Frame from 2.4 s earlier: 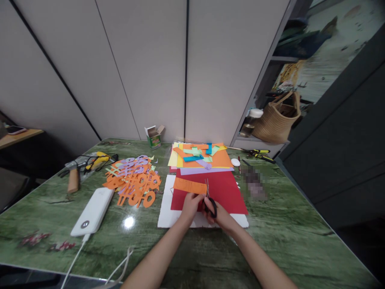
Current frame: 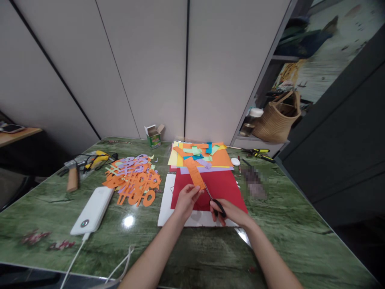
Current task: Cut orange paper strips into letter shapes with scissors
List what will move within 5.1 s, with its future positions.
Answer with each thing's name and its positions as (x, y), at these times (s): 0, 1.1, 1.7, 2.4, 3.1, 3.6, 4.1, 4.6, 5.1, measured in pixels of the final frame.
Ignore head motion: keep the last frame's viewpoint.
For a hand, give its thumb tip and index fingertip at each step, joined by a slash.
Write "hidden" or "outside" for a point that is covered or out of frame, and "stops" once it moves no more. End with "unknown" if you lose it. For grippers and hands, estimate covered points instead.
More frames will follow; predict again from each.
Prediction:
orange paper strip: (195, 174) (198, 175) (198, 175) (208, 181) (212, 179) (202, 190) (206, 205) (205, 209) (202, 207)
black-handled scissors: (214, 201) (212, 201) (213, 201) (225, 189) (229, 189) (226, 190) (223, 194) (224, 192) (224, 191)
left hand: (199, 187)/(196, 188) (201, 189)/(198, 189) (201, 188)/(198, 189) (209, 195)/(206, 195) (181, 175)/(177, 169) (196, 186)/(196, 183) (204, 194)/(206, 187) (211, 197)/(209, 200) (206, 190)/(207, 194)
right hand: (211, 202)/(212, 213) (210, 202)/(212, 214) (211, 202)/(211, 214) (214, 194)/(219, 193) (218, 193)/(223, 191) (217, 196)/(220, 193) (215, 199)/(217, 195) (214, 195)/(217, 193) (214, 196)/(217, 192)

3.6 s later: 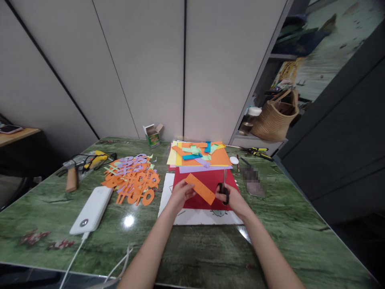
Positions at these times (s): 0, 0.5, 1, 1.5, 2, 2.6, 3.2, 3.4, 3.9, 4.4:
orange paper strip: (200, 189) (204, 203) (203, 208) (201, 206) (201, 211) (196, 203) (201, 207) (204, 210) (201, 211) (192, 199)
black-handled scissors: (224, 189) (221, 193) (222, 190) (222, 190) (222, 190) (220, 201) (220, 190) (222, 190) (222, 190) (221, 199)
left hand: (194, 185)/(194, 182) (202, 192)/(205, 185) (209, 195)/(208, 199) (204, 189)/(206, 192) (203, 191)/(205, 194) (197, 186)/(198, 189) (204, 190)/(205, 192) (205, 190)/(207, 194) (205, 191)/(206, 195) (194, 183)/(194, 185)
right hand: (215, 195)/(218, 192) (214, 198)/(216, 193) (212, 194)/(215, 191) (212, 195)/(215, 191) (212, 195)/(215, 192) (220, 205)/(221, 214) (213, 195)/(216, 194) (212, 196)/(216, 192) (212, 195)/(216, 193) (219, 204)/(224, 210)

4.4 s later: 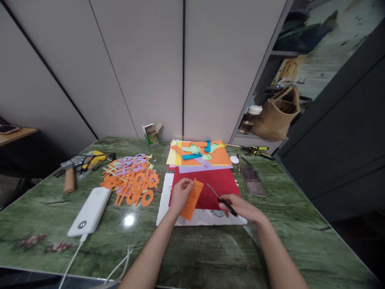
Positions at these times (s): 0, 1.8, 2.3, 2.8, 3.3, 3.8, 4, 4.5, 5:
orange paper strip: (192, 200) (195, 207) stops
left hand: (194, 183)/(194, 185) (200, 189)/(200, 192) stops
right hand: (220, 205)/(224, 211) (220, 212)/(229, 220) (220, 211)/(227, 218) (219, 210)/(226, 217) stops

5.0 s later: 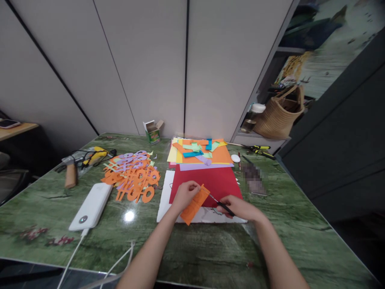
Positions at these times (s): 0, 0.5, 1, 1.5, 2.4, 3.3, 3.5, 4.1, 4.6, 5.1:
orange paper strip: (196, 205) (195, 205) (195, 205) (195, 205) (193, 200) (197, 223) (202, 199) (198, 182) (195, 178) (193, 177)
black-handled scissors: (220, 203) (219, 202) (219, 203) (219, 203) (223, 207) (214, 202) (220, 194) (219, 190) (223, 188) (221, 204)
left hand: (199, 187)/(201, 190) (199, 187)/(200, 189) (200, 187)/(200, 190) (199, 188)/(201, 190) (197, 183)/(198, 186) (209, 210)/(211, 212) (199, 185)/(198, 185) (210, 193)/(209, 193) (204, 192)/(205, 190) (201, 191)/(204, 188)
right hand: (217, 210)/(224, 216) (217, 208)/(226, 214) (217, 210)/(224, 216) (217, 208)/(224, 214) (224, 214)/(229, 223) (212, 213)/(213, 208) (214, 198)/(216, 195) (214, 190)/(216, 190) (216, 191)/(222, 194) (219, 208)/(227, 218)

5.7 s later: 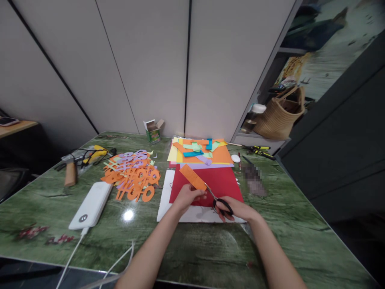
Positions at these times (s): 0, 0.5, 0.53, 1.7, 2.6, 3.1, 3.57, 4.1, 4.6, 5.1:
orange paper strip: (193, 177) (192, 178) (192, 178) (195, 176) (194, 177) (195, 176) (200, 171) (196, 179) (197, 185) (195, 180)
left hand: (205, 191)/(205, 189) (204, 191)/(204, 189) (204, 191)/(204, 189) (203, 192)/(203, 188) (203, 191)/(202, 188) (204, 190)/(203, 185) (176, 174)/(176, 173) (199, 185)/(199, 181) (198, 186)/(197, 186) (196, 181)/(196, 181)
right hand: (216, 204)/(219, 214) (213, 203)/(216, 213) (213, 203)/(216, 213) (216, 205)/(221, 215) (214, 205)/(221, 214) (214, 204)/(221, 213) (218, 199)/(223, 207) (218, 205)/(226, 213) (219, 206)/(220, 214) (210, 202)/(207, 213)

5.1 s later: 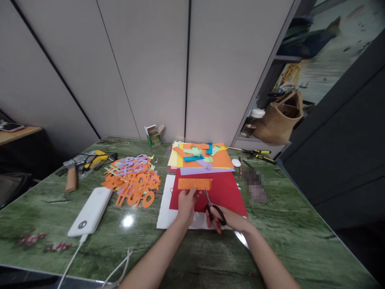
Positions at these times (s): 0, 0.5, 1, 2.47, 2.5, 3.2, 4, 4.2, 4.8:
left hand: (197, 186)/(196, 186) (198, 187)/(200, 188) (197, 188)/(200, 189) (201, 192)/(201, 190) (201, 192)/(201, 190) (200, 192)/(200, 190) (198, 190)/(197, 188) (197, 189)/(197, 188) (195, 188)/(195, 187)
right hand: (211, 208)/(208, 219) (208, 202)/(204, 215) (204, 202)/(200, 212) (205, 201)/(201, 212) (205, 201)/(201, 212) (204, 201)/(201, 211) (203, 202)/(203, 214) stops

